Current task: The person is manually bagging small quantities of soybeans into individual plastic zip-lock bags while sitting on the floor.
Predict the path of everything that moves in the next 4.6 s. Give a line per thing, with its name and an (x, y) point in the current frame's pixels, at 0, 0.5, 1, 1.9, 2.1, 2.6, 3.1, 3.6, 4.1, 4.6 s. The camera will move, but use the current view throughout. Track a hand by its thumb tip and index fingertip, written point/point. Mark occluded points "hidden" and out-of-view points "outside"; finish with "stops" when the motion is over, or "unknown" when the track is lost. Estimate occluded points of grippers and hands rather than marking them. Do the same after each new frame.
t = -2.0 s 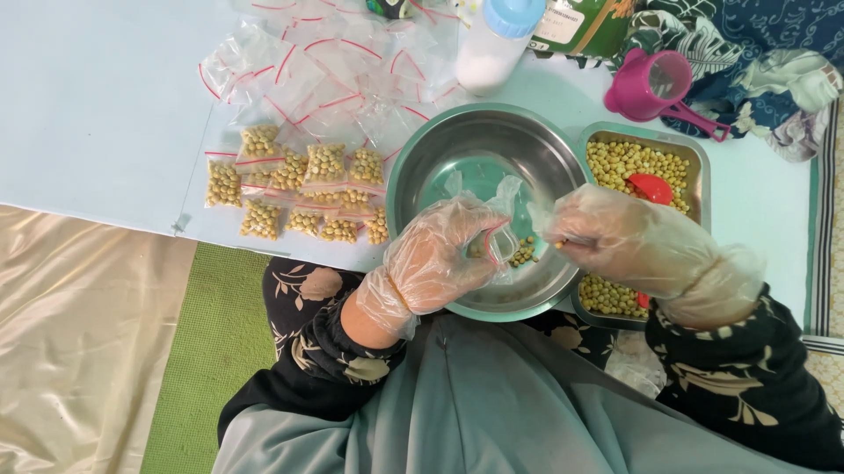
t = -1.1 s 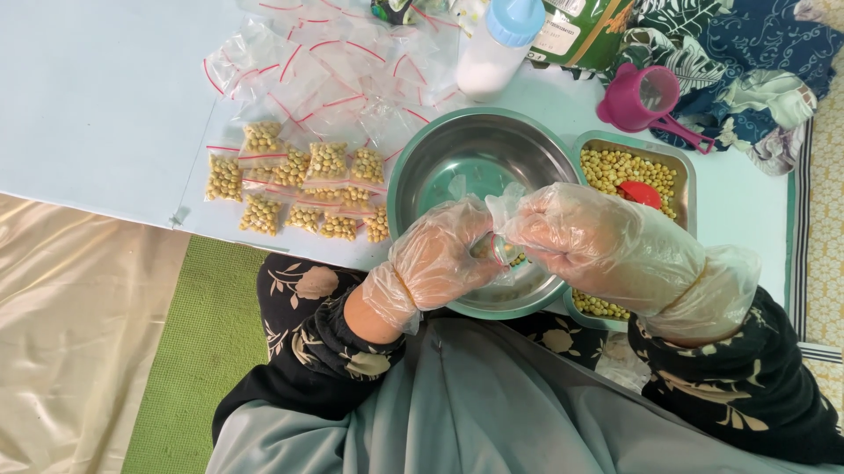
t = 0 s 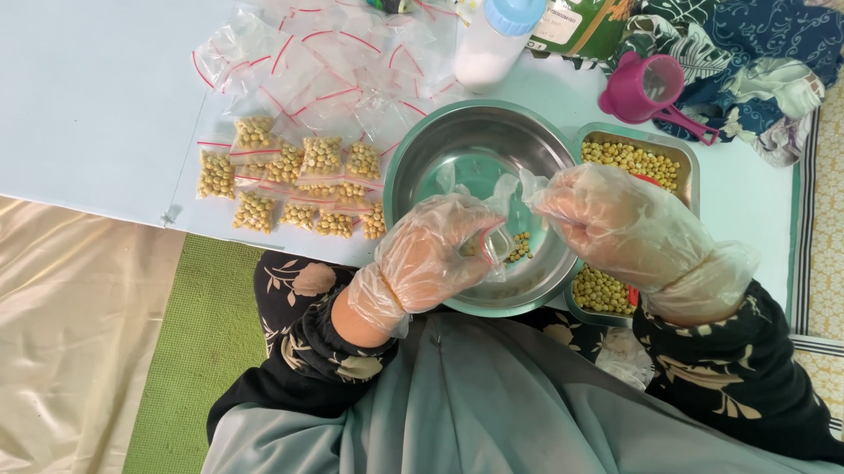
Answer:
small zip-lock bag of soybeans: (487, 245) (477, 221) (478, 228) (476, 234) (478, 233) (479, 231) (481, 231) (481, 230) (483, 230) (492, 244)
left hand: (480, 253)/(501, 222) (478, 236)/(487, 199) (473, 237)/(487, 207) (471, 237)/(488, 209) (471, 240)/(489, 209) (474, 238)/(489, 207) (476, 239)/(490, 211) (478, 238)/(490, 210) (478, 238)/(494, 213) (496, 261)/(507, 221)
right hand: (563, 219)/(539, 201) (516, 224)/(504, 215) (525, 249)/(512, 230) (492, 282)/(482, 249) (491, 283)/(485, 256) (461, 298)/(448, 267) (466, 294)/(444, 266) (485, 298)/(466, 292) (531, 266)/(519, 273) (548, 241)/(535, 231)

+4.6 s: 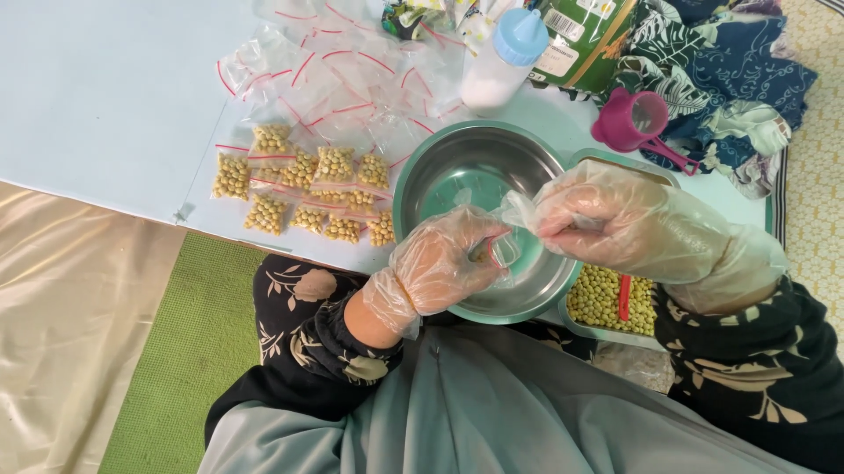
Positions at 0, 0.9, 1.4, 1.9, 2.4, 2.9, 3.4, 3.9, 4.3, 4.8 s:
small zip-lock bag of soybeans: (493, 250) (496, 252) (495, 253) (494, 254) (485, 234) (474, 224) stops
left hand: (496, 267)/(508, 229) (499, 265)/(502, 252) (500, 268)/(506, 243) (502, 265)/(498, 247) (488, 253)/(492, 212) (486, 236)/(478, 209) (492, 241)/(486, 206) stops
right hand: (548, 245)/(536, 235) (541, 241)/(509, 242) (539, 241)/(506, 230) (523, 252)/(505, 235) (547, 232)/(530, 220) (494, 239)/(489, 239) (490, 228)/(474, 236) (536, 262)/(527, 251) (529, 270)/(524, 261) (519, 293)/(498, 299)

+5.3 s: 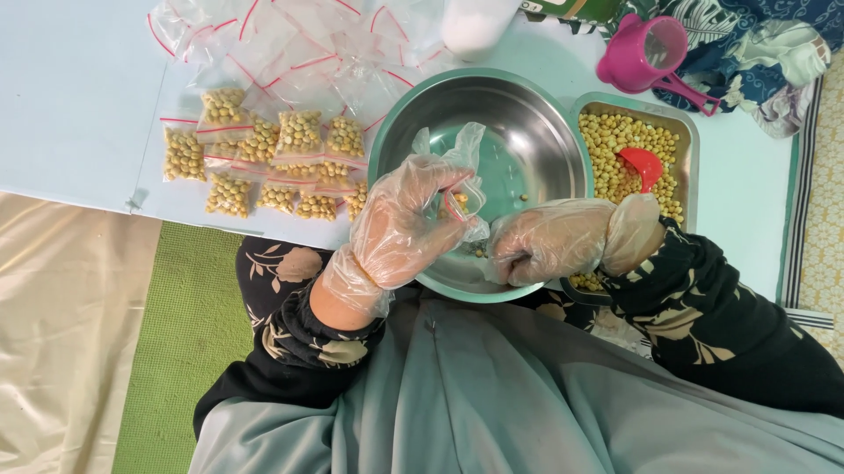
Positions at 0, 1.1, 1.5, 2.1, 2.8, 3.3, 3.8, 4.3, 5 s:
small zip-lock bag of soybeans: (460, 201) (461, 198) (466, 208) (496, 235) (493, 243) (492, 243) (491, 241) (487, 236) (468, 219)
left hand: (470, 214)/(469, 172) (464, 215)/(471, 172) (474, 222)/(480, 182) (495, 246)/(510, 218) (496, 249)/(496, 235) (498, 250)/(501, 229) (498, 251)/(492, 237) (496, 251)/(504, 220) (479, 239)/(482, 194)
right hand: (510, 282)/(502, 286) (532, 274)/(519, 281) (533, 247)/(521, 256) (538, 224)/(521, 214) (532, 238)/(506, 223) (543, 227)/(515, 220) (534, 233)/(505, 225) (511, 217)/(533, 227) (529, 211)/(520, 202)

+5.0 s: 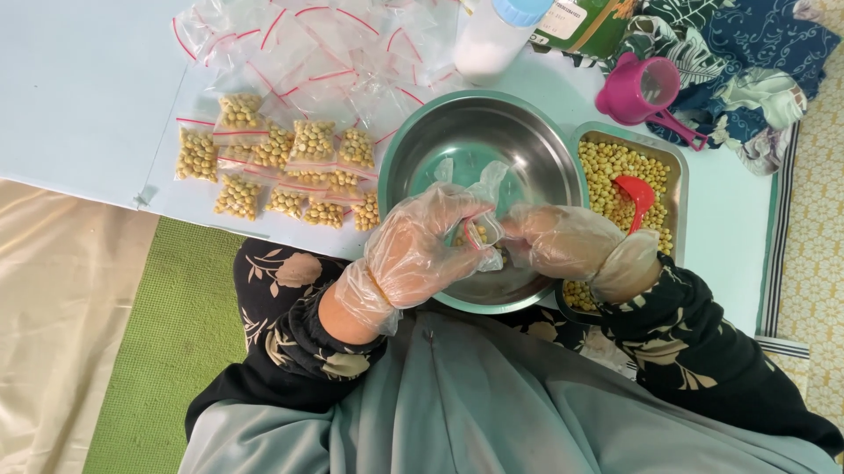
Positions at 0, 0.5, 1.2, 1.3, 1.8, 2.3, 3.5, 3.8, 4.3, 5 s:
small zip-lock bag of soybeans: (477, 232) (480, 230) (479, 230) (480, 231) (475, 230) (476, 229) (492, 245) (493, 248) (494, 250) (471, 223)
left hand: (487, 252)/(493, 208) (487, 246)/(497, 205) (487, 245)/(497, 209) (489, 245)/(498, 209) (485, 245)/(495, 211) (486, 244)/(495, 207) (494, 259)/(506, 222) (502, 269)/(511, 226) (500, 266)/(511, 239) (481, 243)/(486, 197)
right hand: (530, 228)/(522, 219) (509, 251)/(505, 238) (528, 266)/(525, 256) (522, 272)/(518, 263) (521, 295)/(494, 296) (529, 299)/(516, 298) (541, 240)/(525, 232) (538, 216)/(527, 210) (541, 233)/(503, 228) (534, 231)/(521, 242)

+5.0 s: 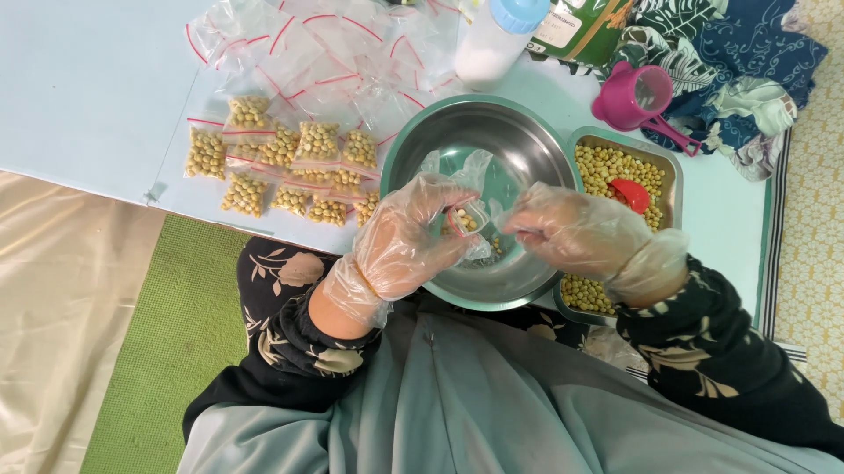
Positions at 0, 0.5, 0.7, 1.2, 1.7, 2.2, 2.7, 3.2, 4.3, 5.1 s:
small zip-lock bag of soybeans: (466, 220) (461, 219) (462, 219) (463, 222) (464, 221) (468, 220) (469, 219) (469, 220) (485, 239) (492, 245)
left hand: (475, 240)/(480, 195) (472, 238)/(473, 195) (472, 236)/(473, 195) (470, 238)/(475, 198) (473, 237)/(476, 196) (477, 239)/(480, 198) (476, 236)/(478, 198) (475, 236)/(479, 200) (492, 255)/(499, 218) (498, 268)/(504, 233)
right hand: (528, 230)/(515, 240) (508, 241)/(508, 234) (510, 242)/(512, 231) (525, 248)/(529, 236) (543, 246)/(548, 247) (528, 286)/(524, 290) (525, 284)/(508, 291) (548, 284)/(528, 281) (538, 238)/(522, 228) (543, 245)/(517, 236)

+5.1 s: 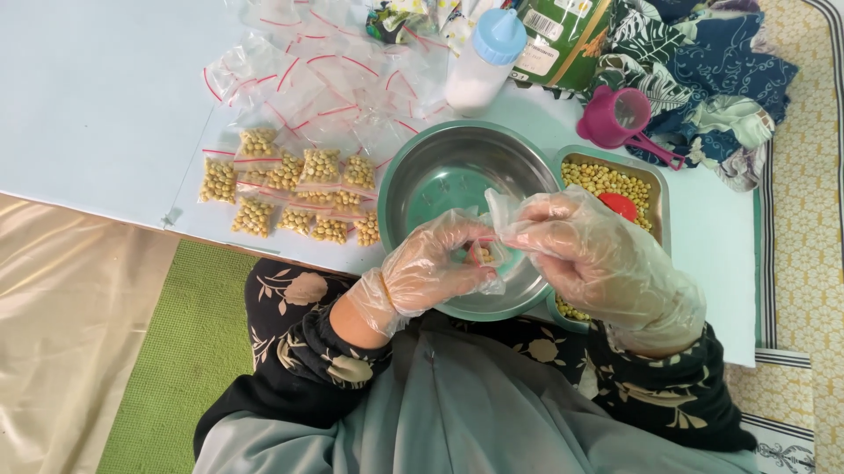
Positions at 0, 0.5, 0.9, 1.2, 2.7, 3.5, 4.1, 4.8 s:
small zip-lock bag of soybeans: (485, 252) (494, 265) (508, 281) (518, 301) (498, 343) (501, 340) (500, 343) (493, 342)
left hand: (493, 275)/(498, 242) (508, 259)/(519, 242) (509, 300)/(508, 268) (521, 325)/(521, 293) (497, 323)/(497, 325) (499, 333)/(498, 332) (502, 338)/(500, 336) (490, 338)/(486, 341)
right hand: (531, 249)/(507, 241) (523, 267)/(514, 256) (525, 282)/(525, 273) (542, 308)/(562, 265) (514, 329)/(518, 324) (510, 331)/(511, 318) (508, 333)/(508, 327) (514, 338)/(513, 326)

